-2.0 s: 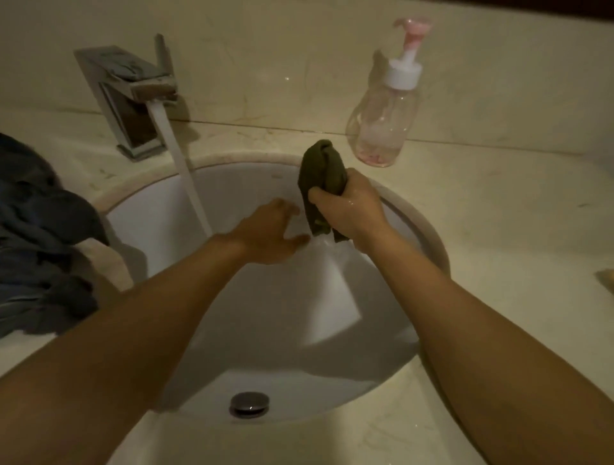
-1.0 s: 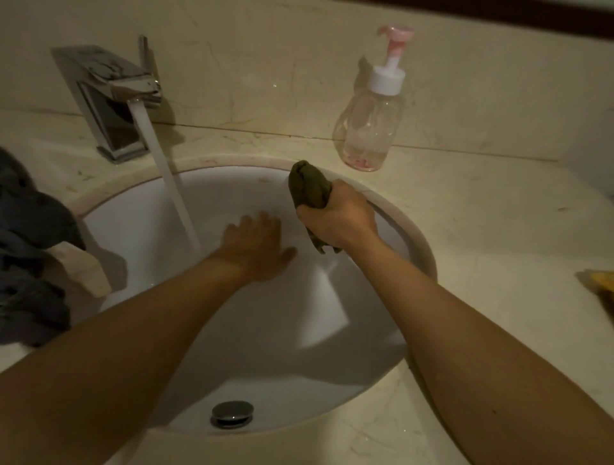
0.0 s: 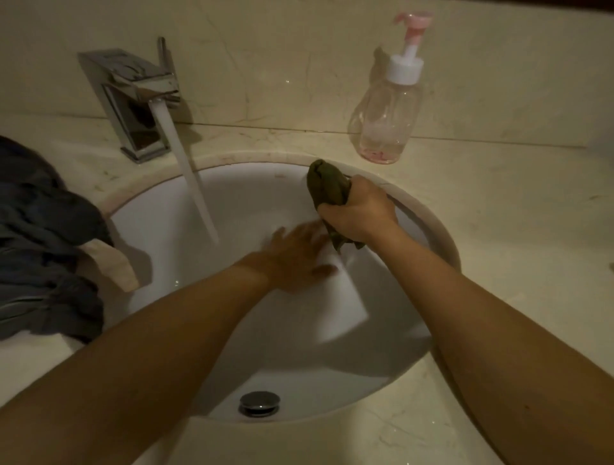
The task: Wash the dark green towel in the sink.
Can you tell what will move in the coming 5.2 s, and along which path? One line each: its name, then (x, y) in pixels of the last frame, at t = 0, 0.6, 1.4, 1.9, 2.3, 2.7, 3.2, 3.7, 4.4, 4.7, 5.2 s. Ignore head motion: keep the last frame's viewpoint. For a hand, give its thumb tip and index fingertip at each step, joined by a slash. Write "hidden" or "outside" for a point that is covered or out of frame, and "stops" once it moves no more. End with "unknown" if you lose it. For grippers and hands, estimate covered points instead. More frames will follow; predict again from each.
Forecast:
dark green towel: (330, 196) (326, 199) (319, 203) (318, 201) (316, 204) (316, 204) (319, 202) (287, 188) (281, 233) (289, 266) (281, 234)
left hand: (336, 265)/(331, 228) (270, 230)/(240, 230) (266, 236)/(246, 234) (319, 262)/(312, 238) (254, 237)/(251, 232) (277, 256)/(288, 243) (297, 236)/(297, 233) (268, 181)/(262, 189) (262, 272)/(253, 222) (261, 267)/(255, 265) (265, 272)/(259, 250)
right hand: (321, 204)/(335, 199) (317, 207)/(330, 206) (311, 213)/(327, 211) (310, 213)/(326, 208) (309, 215)/(326, 208) (309, 215)/(327, 207) (309, 213)/(329, 203) (325, 194)/(318, 200) (317, 263)/(302, 224) (309, 250)/(316, 253) (313, 264)/(300, 238)

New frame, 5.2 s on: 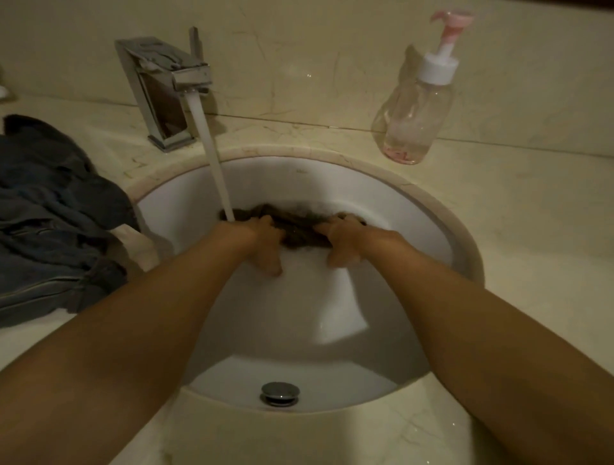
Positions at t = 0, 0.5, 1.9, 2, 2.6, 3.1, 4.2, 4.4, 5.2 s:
dark green towel: (298, 229) (297, 265) (294, 254) (291, 263) (295, 229) (299, 232) (300, 230) (296, 284) (305, 275)
left hand: (281, 265)/(275, 243) (284, 224)/(280, 230) (276, 238)/(274, 238) (282, 230)/(274, 232) (280, 257)/(276, 232) (286, 229)/(282, 222) (284, 254)/(281, 238) (282, 253)/(280, 258) (306, 240)/(296, 242)
right hand: (328, 261)/(316, 234) (323, 238)/(325, 239) (304, 240)/(309, 252) (304, 237)/(304, 253) (309, 257)/(306, 234) (307, 254)/(303, 245) (313, 258)/(306, 238) (300, 261)/(305, 264) (315, 246)/(319, 253)

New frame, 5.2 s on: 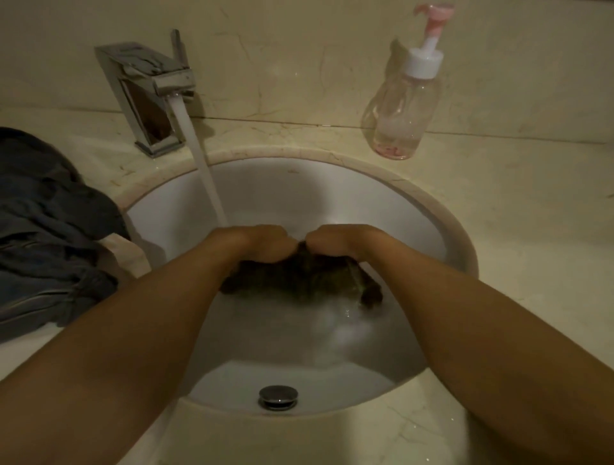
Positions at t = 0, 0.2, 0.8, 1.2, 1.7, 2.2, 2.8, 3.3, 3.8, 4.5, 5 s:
dark green towel: (301, 275) (297, 258) (293, 288) (296, 235) (293, 263) (293, 250) (295, 232) (292, 262) (294, 240) stops
left hand: (300, 240)/(291, 242) (277, 238)/(278, 223) (284, 246)/(279, 239) (302, 266)/(296, 246) (272, 231)/(272, 212) (281, 242)/(284, 235) (286, 269)/(282, 255) (282, 225)/(279, 216) (282, 260)/(283, 253) (135, 65)/(99, 49) (135, 58)/(137, 51)
right hand: (310, 246)/(314, 253) (301, 236)/(313, 228) (303, 238)/(311, 229) (309, 274)/(309, 247) (315, 232)/(318, 217) (305, 243)/(310, 245) (304, 254)/(310, 245) (305, 225)/(310, 224) (309, 270)/(311, 257) (151, 37)/(206, 37) (130, 58)/(179, 29)

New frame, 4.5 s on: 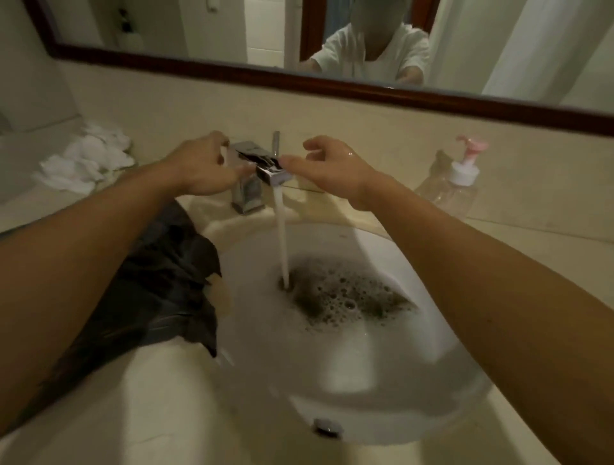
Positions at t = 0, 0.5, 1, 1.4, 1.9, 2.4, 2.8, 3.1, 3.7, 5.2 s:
dark green towel: (343, 294) (343, 294) (343, 294) (343, 294) (332, 295) (336, 293) (332, 321) (335, 320) (334, 323) (330, 318)
left hand: (257, 164)/(232, 148) (257, 159)/(250, 145) (268, 165)/(272, 141) (342, 271)/(346, 253) (319, 301)/(317, 300) (340, 310)/(325, 301) (329, 296)/(320, 302) (324, 292)/(319, 293) (317, 292)/(312, 285) (314, 293)/(312, 286)
right hand: (279, 157)/(305, 147) (252, 156)/(280, 131) (279, 160)/(309, 141) (359, 283)/(359, 273) (356, 305)/(358, 304) (358, 326)/(352, 311) (343, 298)/(348, 307) (350, 304)/(349, 303) (357, 307)/(365, 298) (350, 304)/(352, 293)

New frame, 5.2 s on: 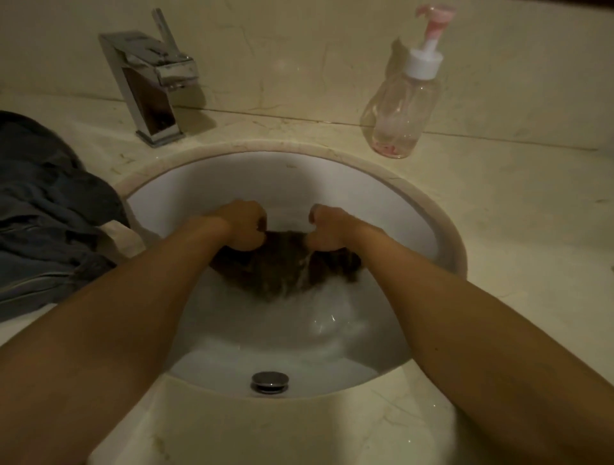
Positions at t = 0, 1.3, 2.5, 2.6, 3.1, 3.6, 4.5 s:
dark green towel: (285, 262) (282, 244) (249, 205) (249, 205) (250, 205) (270, 198) (328, 230)
left hand: (262, 236)/(261, 229) (289, 269)/(287, 252) (272, 183)/(257, 152) (272, 186)/(257, 153) (273, 183)/(257, 154) (293, 184)/(283, 151) (303, 227)/(321, 171)
right hand: (304, 243)/(307, 231) (288, 250)/(287, 244) (276, 262)/(285, 231) (273, 256)/(284, 230) (271, 247)/(287, 226) (268, 214)/(286, 166) (304, 237)/(304, 224)

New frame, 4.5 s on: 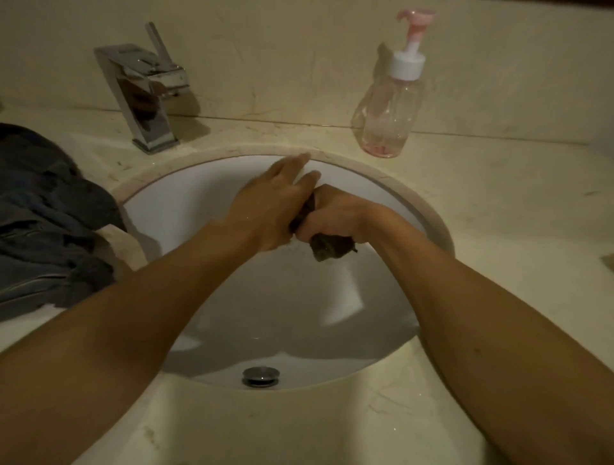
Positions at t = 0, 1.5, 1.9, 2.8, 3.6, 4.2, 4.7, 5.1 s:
dark green towel: (319, 228) (310, 223) (284, 219) (295, 215) (297, 202) (280, 214) (288, 217) (312, 194)
left hand: (295, 227)/(311, 172) (300, 233)/(302, 217) (273, 245)/(272, 236) (290, 238)/(286, 240) (289, 207)/(288, 192) (290, 243)/(284, 244) (287, 161)/(282, 175) (304, 165)/(292, 162)
right hand: (295, 236)/(296, 224) (311, 250)/(319, 245) (286, 227)/(276, 211) (301, 224)/(296, 208) (298, 230)/(304, 224) (280, 212)/(279, 191) (262, 212)/(268, 200) (322, 168)/(318, 173)

